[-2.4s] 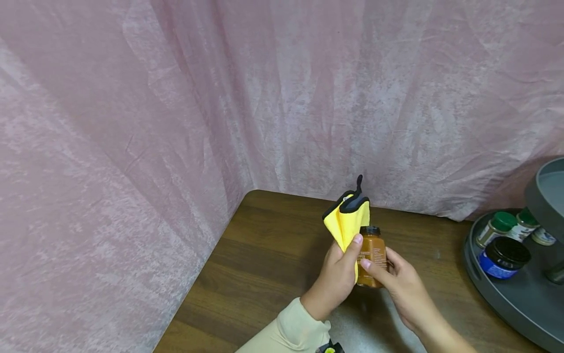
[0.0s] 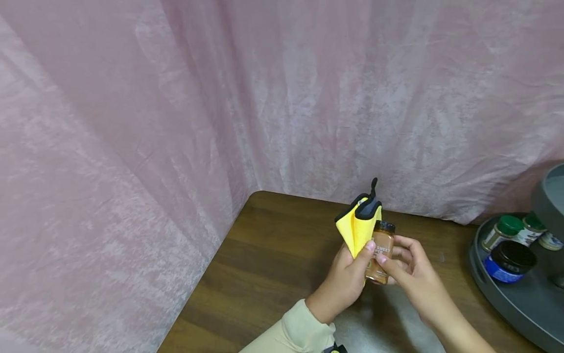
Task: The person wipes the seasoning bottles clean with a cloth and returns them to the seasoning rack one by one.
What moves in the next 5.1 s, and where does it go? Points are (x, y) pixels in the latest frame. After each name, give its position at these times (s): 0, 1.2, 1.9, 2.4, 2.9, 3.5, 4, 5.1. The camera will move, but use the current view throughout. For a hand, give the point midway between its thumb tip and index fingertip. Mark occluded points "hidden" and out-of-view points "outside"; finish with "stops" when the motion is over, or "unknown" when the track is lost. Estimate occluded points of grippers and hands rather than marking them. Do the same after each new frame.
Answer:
yellow cloth with black trim: (358, 226) (357, 224) (374, 234) (356, 223) (351, 224) (367, 240) (353, 226) (356, 229)
orange spice bottle with black cap: (381, 252) (380, 253) (404, 236) (380, 248) (375, 253) (397, 236) (374, 251) (379, 247)
left hand: (373, 241) (372, 240) (385, 247) (371, 238) (362, 231) (380, 243) (366, 235) (369, 237)
right hand: (382, 244) (382, 243) (401, 231) (384, 240) (372, 244) (398, 232) (377, 244) (381, 242)

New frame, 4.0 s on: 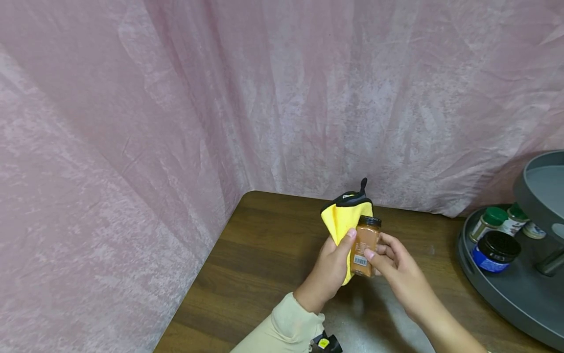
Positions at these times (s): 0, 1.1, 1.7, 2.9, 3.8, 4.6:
yellow cloth with black trim: (345, 223) (347, 225) (356, 232) (355, 247) (367, 260) (353, 245)
orange spice bottle with black cap: (365, 246) (370, 243) (383, 235) (382, 239) (388, 235) (386, 236)
left hand: (357, 230) (360, 233) (370, 238) (348, 227) (358, 236) (342, 224)
right hand: (368, 240) (372, 237) (382, 231) (376, 241) (384, 237) (382, 239)

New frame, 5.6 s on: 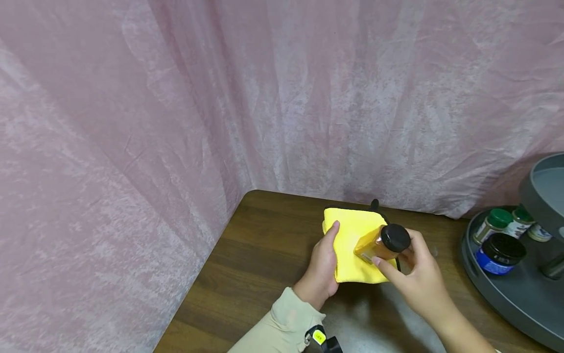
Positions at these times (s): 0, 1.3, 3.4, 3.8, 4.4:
yellow cloth with black trim: (355, 245) (359, 247) (285, 227) (303, 231) (311, 250)
orange spice bottle with black cap: (383, 244) (392, 232) hidden (555, 291) (546, 291)
left hand: (345, 224) (347, 227) (283, 218) (301, 232) (324, 259)
right hand: (378, 246) (388, 233) unknown

